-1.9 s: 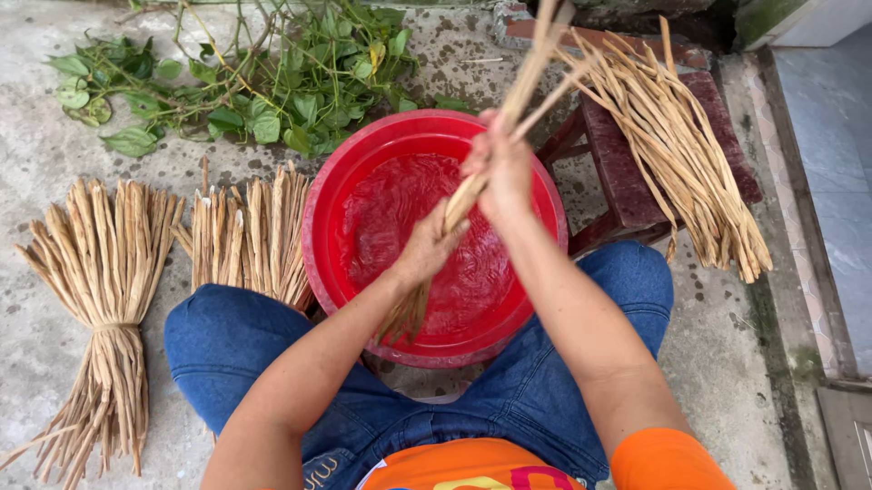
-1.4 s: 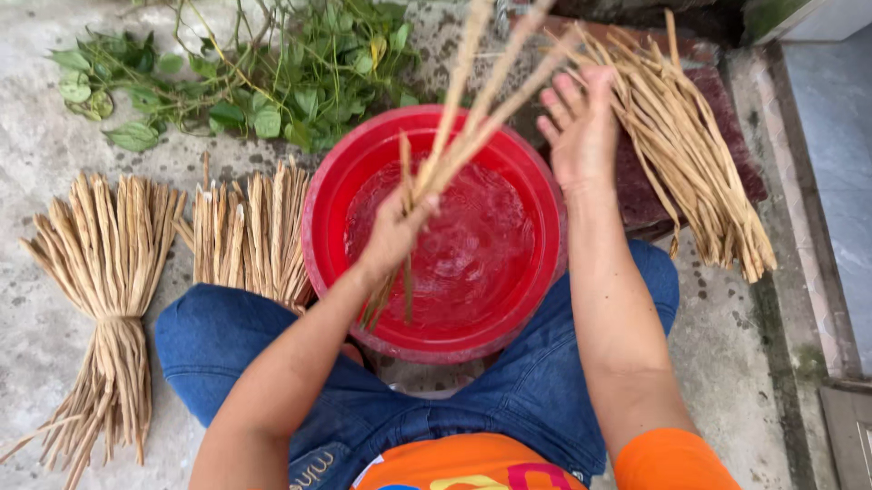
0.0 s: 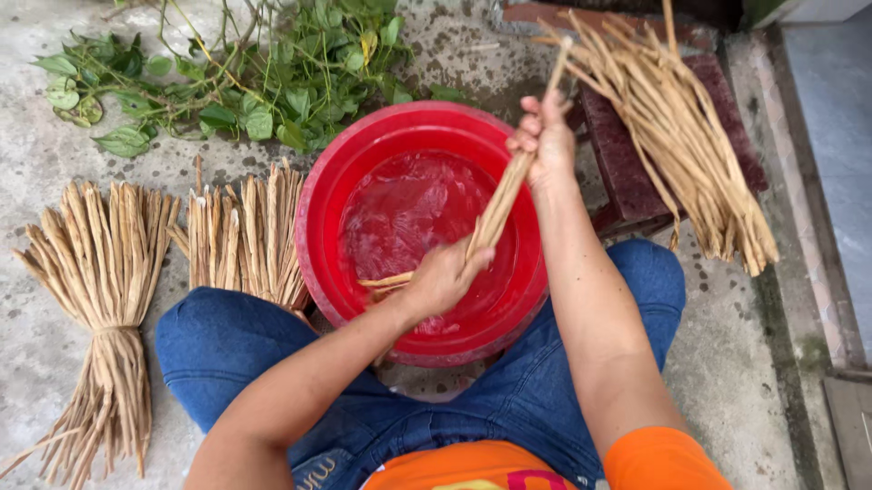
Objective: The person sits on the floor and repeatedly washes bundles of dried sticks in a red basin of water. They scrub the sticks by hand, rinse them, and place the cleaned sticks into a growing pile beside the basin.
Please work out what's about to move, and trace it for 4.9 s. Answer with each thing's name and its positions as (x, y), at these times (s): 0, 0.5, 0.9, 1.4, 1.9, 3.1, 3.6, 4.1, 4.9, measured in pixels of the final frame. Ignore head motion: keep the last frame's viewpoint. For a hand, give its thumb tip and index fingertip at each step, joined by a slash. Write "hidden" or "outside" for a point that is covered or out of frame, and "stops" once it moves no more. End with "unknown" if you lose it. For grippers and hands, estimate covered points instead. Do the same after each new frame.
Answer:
small bunch of dried sticks: (499, 207) (448, 169) (490, 154) (498, 145) (498, 158) (463, 152) (421, 161) stops
left hand: (487, 251)/(483, 250) (454, 216)/(457, 208) (475, 212)/(472, 214) (473, 220)/(475, 221) (473, 231)/(483, 238) (463, 211)/(469, 232) (415, 169)/(450, 176) (422, 176)/(453, 182) (434, 187)/(448, 198)
right hand: (568, 85)/(536, 98) (434, 157)/(428, 155) (488, 128)/(484, 122) (486, 130)/(482, 127) (522, 103)/(497, 118) (453, 149)/(445, 144) (415, 176)/(412, 167) (434, 169)/(429, 156) (422, 163)/(425, 149)

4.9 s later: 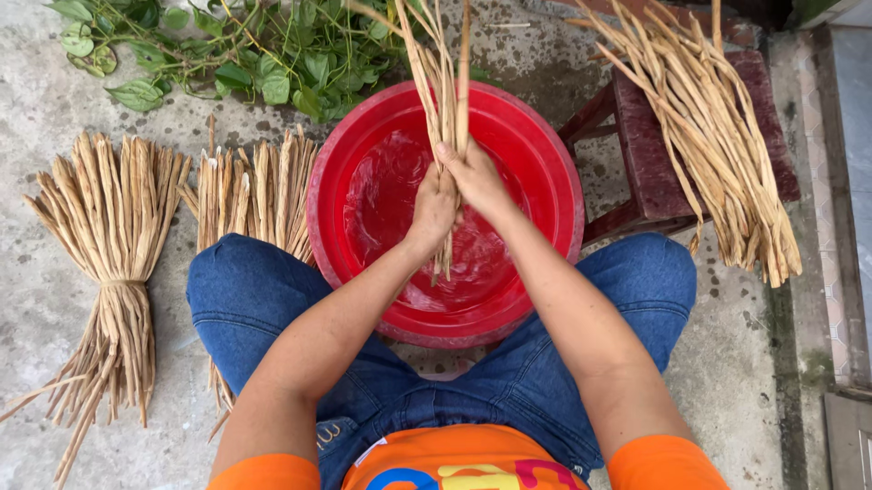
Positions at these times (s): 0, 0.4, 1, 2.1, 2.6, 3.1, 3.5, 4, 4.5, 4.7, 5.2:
small bunch of dried sticks: (448, 139) (483, 158) (451, 155) (476, 167) (515, 185) (492, 184) (501, 180) (496, 175) (541, 148) (477, 136) (506, 145)
left hand: (452, 168)/(466, 180) (452, 164)/(484, 182) (441, 147)/(476, 162) (453, 153)/(476, 135) (505, 197)/(506, 217) (499, 202)/(497, 210) (490, 203)/(499, 206) (486, 194)/(490, 210) (500, 214)/(506, 200) (483, 183)/(487, 192) (492, 214)/(494, 209)
right hand: (442, 141)/(446, 128) (472, 121)/(457, 131) (452, 148)/(454, 123) (470, 132)/(460, 126) (590, 70)/(557, 95) (520, 101)/(498, 111) (569, 75)/(534, 85) (618, 77)/(577, 71) (568, 74)/(548, 81) (472, 125)/(468, 110) (512, 108)/(514, 83)

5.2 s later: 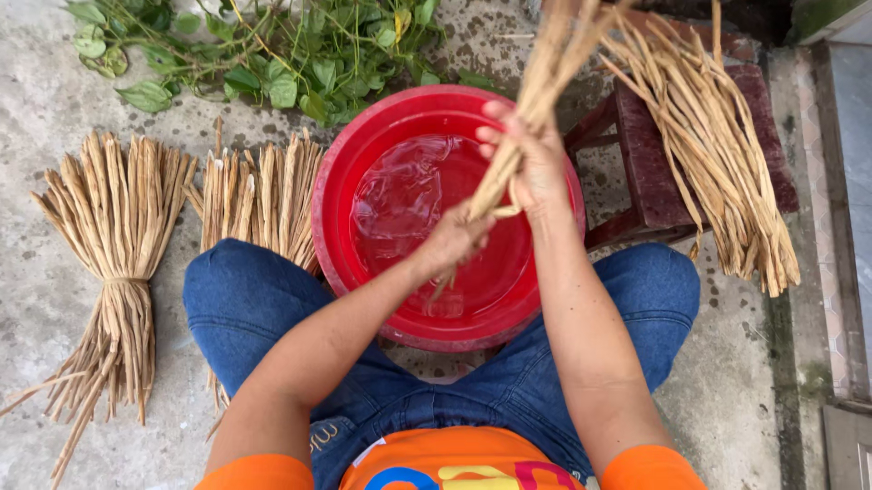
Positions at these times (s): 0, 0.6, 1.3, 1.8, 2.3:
small bunch of dried sticks: (510, 152) (480, 144) (450, 152) (426, 132) (501, 177)
left hand: (494, 220)/(496, 215) (474, 202)/(482, 208) (462, 179)/(470, 176) (460, 167)/(463, 157) (494, 232)/(494, 228)
right hand: (516, 116)/(518, 92) (539, 106)/(499, 109) (543, 121)/(478, 120) (483, 153)/(449, 168) (510, 127)/(486, 129)

